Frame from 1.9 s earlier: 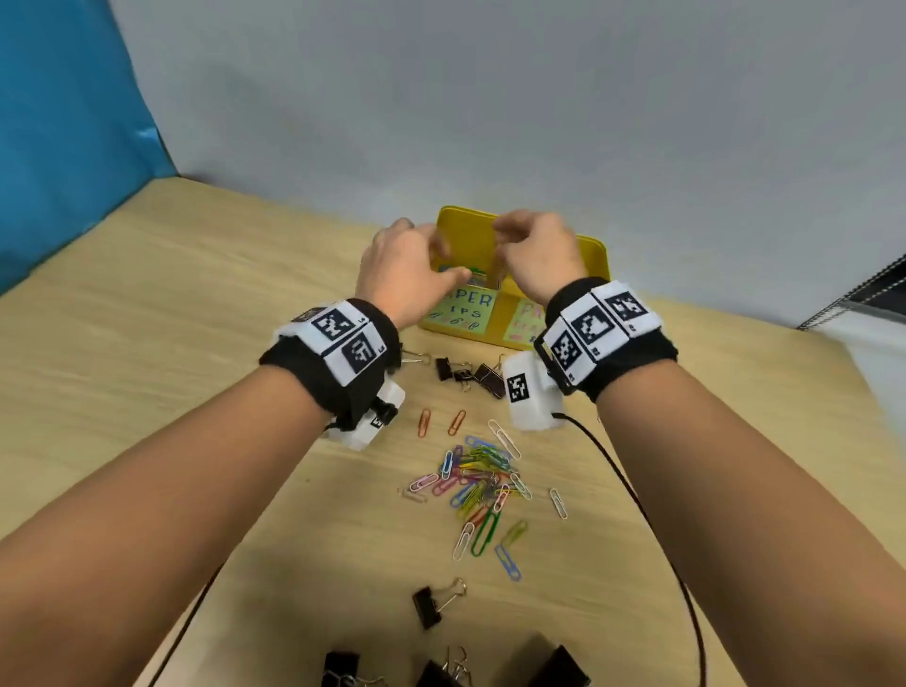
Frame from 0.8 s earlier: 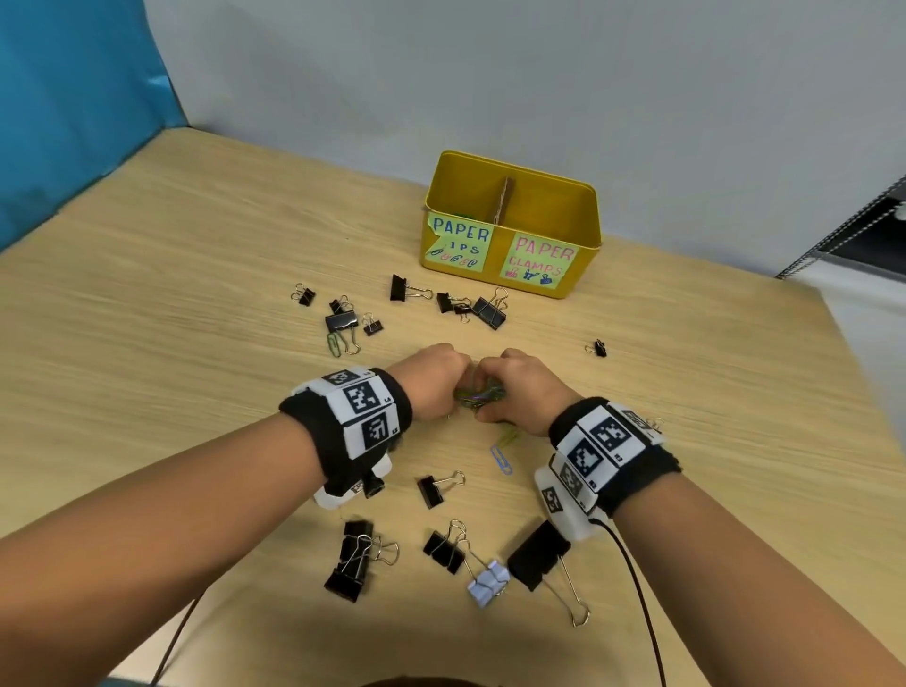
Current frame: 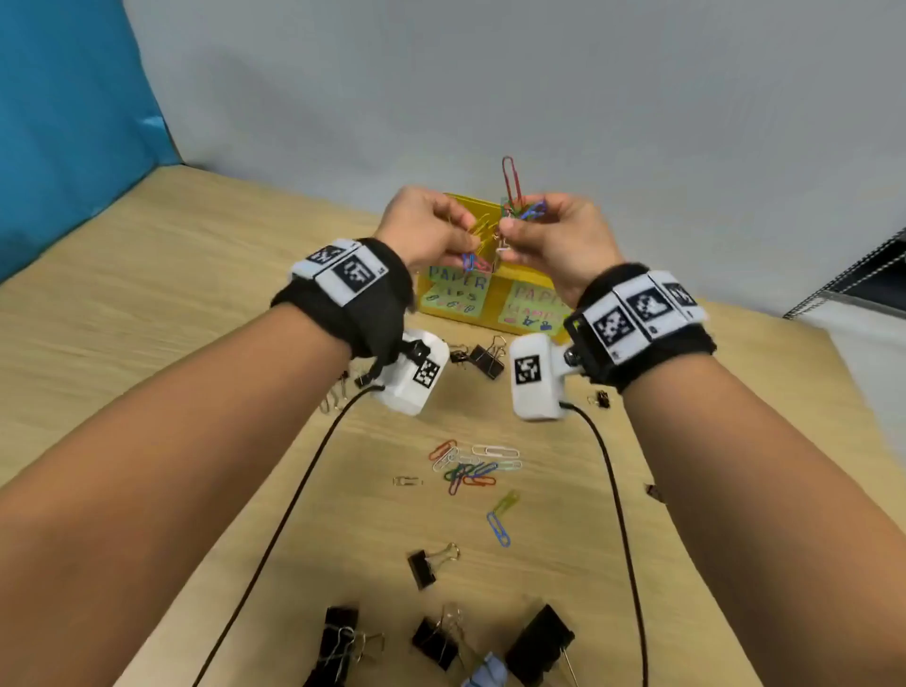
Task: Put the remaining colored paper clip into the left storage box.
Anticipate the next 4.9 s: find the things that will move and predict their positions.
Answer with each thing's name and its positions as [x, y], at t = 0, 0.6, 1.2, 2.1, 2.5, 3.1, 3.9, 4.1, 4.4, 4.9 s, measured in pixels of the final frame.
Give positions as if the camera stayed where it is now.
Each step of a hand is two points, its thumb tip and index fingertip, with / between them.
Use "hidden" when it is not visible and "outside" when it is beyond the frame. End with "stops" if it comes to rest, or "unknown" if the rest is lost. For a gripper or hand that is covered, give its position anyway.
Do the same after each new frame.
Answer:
bunch of colored paper clips: [478, 248] [463, 259] hidden hidden hidden hidden hidden hidden hidden hidden
small bunch of paper clips: [474, 465] [474, 465] [474, 465] [485, 478] [484, 477] [477, 480] [495, 501] [507, 502] [516, 501] [506, 413]
left hand: [472, 249]/[473, 235] [441, 304]/[450, 297] [404, 467]/[429, 455] [454, 481]/[475, 452] [457, 504]/[470, 459] [450, 483]/[446, 480] [410, 511]/[411, 503] [422, 530]/[418, 486] [421, 515]/[423, 500] [431, 445]/[423, 447]
right hand: [498, 234]/[505, 215] [492, 291]/[480, 290] [503, 458]/[474, 446] [499, 490]/[496, 476] [496, 507]/[498, 481] [488, 488]/[491, 477] [494, 497]/[497, 499] [513, 497]/[508, 492] [522, 501]/[516, 496] [510, 409]/[503, 414]

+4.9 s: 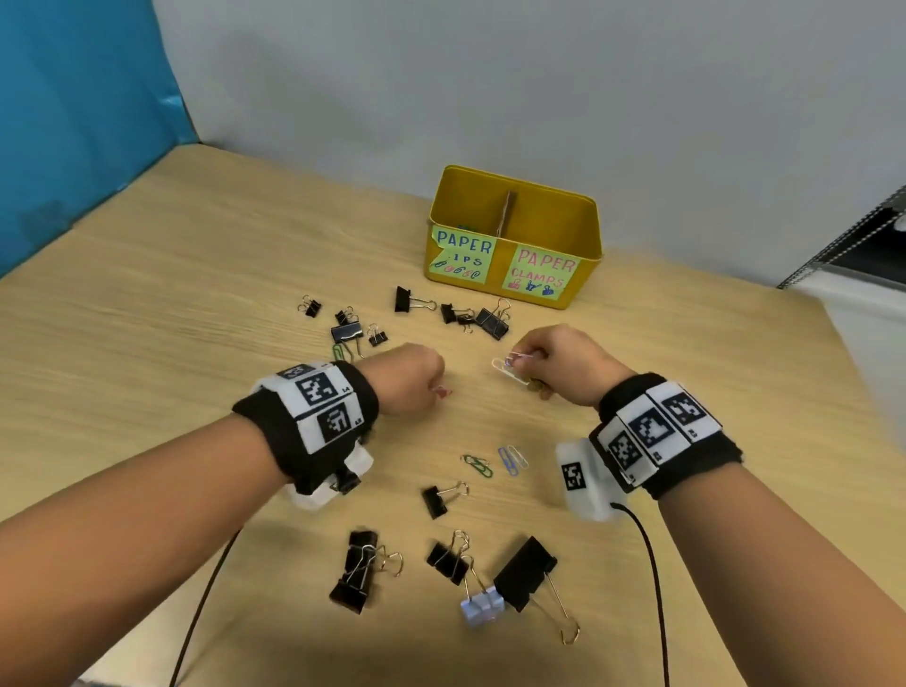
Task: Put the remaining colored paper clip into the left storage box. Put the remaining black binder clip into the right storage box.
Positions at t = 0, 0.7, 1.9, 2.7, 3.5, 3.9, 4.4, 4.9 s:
green paper clip: [478, 465] [478, 465] [474, 432] hidden hidden hidden hidden hidden
large black binder clip: [357, 571] [357, 571] [357, 571] [357, 571] [397, 564] [433, 481] [406, 367] [534, 215]
extra-large black binder clip: [525, 572] [525, 572] [525, 572] [525, 572] [497, 571] [514, 506] [531, 438] [605, 222]
light blue binder clip: [481, 606] [481, 606] [481, 606] [481, 606] [470, 583] [513, 474] [506, 443] hidden
medium black binder clip: [449, 562] [449, 562] [449, 562] [449, 562] [449, 562] [468, 485] stops
left hand: [441, 393]/[434, 397] [477, 203]/[471, 197] [467, 427]/[468, 423] [461, 208]/[457, 201] [383, 597]/[424, 543] [426, 510]/[447, 489] [445, 382]/[449, 364] [561, 216]/[552, 197]
right hand: [514, 360]/[508, 365] [499, 191]/[492, 195] [513, 445]/[510, 443] [483, 207]/[477, 207] [452, 606]/[471, 529] [493, 483]/[491, 485] [504, 418]/[519, 402] [599, 155]/[608, 171]

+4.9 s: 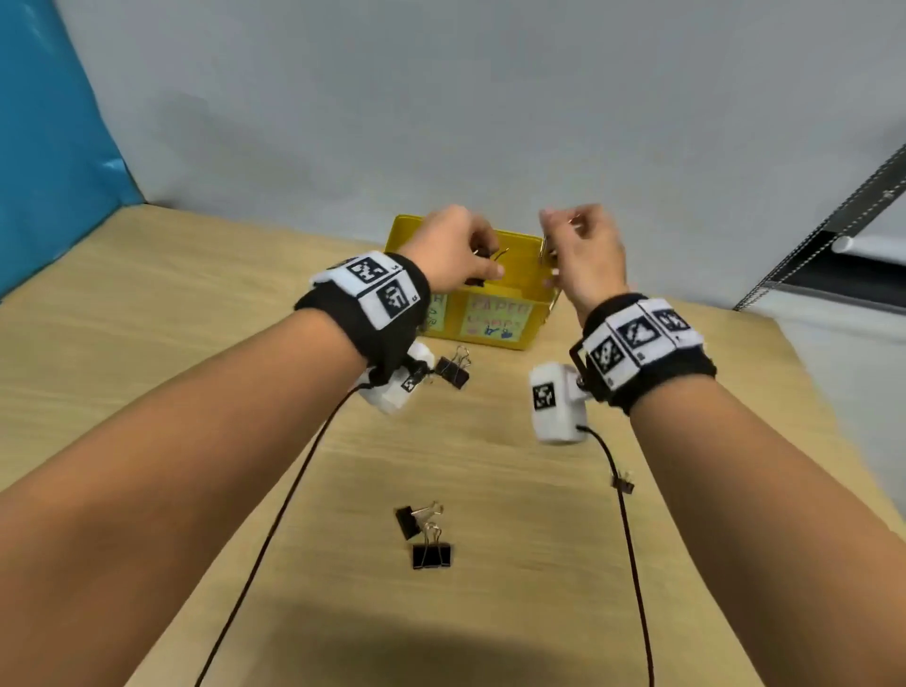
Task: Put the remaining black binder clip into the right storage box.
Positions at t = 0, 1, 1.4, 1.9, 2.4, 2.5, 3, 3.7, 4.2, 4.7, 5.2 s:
medium black binder clip: [432, 555] [439, 522] [429, 482] [474, 345] hidden hidden hidden hidden hidden hidden hidden
small black binder clip: [623, 484] [597, 477] [563, 426] [549, 283] hidden hidden hidden hidden hidden hidden hidden
bunch of black binder clips: [452, 371] [452, 371] [452, 371] [452, 371] [452, 371] [452, 371] [425, 376] [435, 390] [447, 398] [533, 227] hidden
black binder clip: [299, 394] [299, 394] [299, 394] [299, 394] [299, 394] [299, 394] [308, 406] [329, 412] [356, 383] [495, 280] hidden
small black binder clip: [336, 406] [336, 406] [336, 406] [336, 406] [336, 406] [336, 406] [336, 406] [336, 406] [336, 406] [343, 400] [350, 394]
left hand: [506, 268]/[498, 248] [436, 533]/[448, 509] [424, 497]/[431, 480] [472, 358]/[476, 341] [392, 338]/[407, 295] [329, 388]/[350, 325] [324, 412]/[330, 398] [333, 398]/[347, 398] [359, 367]/[369, 366] [492, 251]/[501, 232] [282, 375]/[292, 349]
right hand: [538, 208]/[549, 222] [594, 460]/[591, 449] [560, 405]/[552, 403] [537, 264]/[535, 261] [480, 295]/[468, 287] [445, 346]/[429, 323] [429, 388]/[414, 355] [431, 407]/[417, 349] [442, 411]/[430, 392] [520, 216]/[521, 204] [347, 406]/[339, 384]

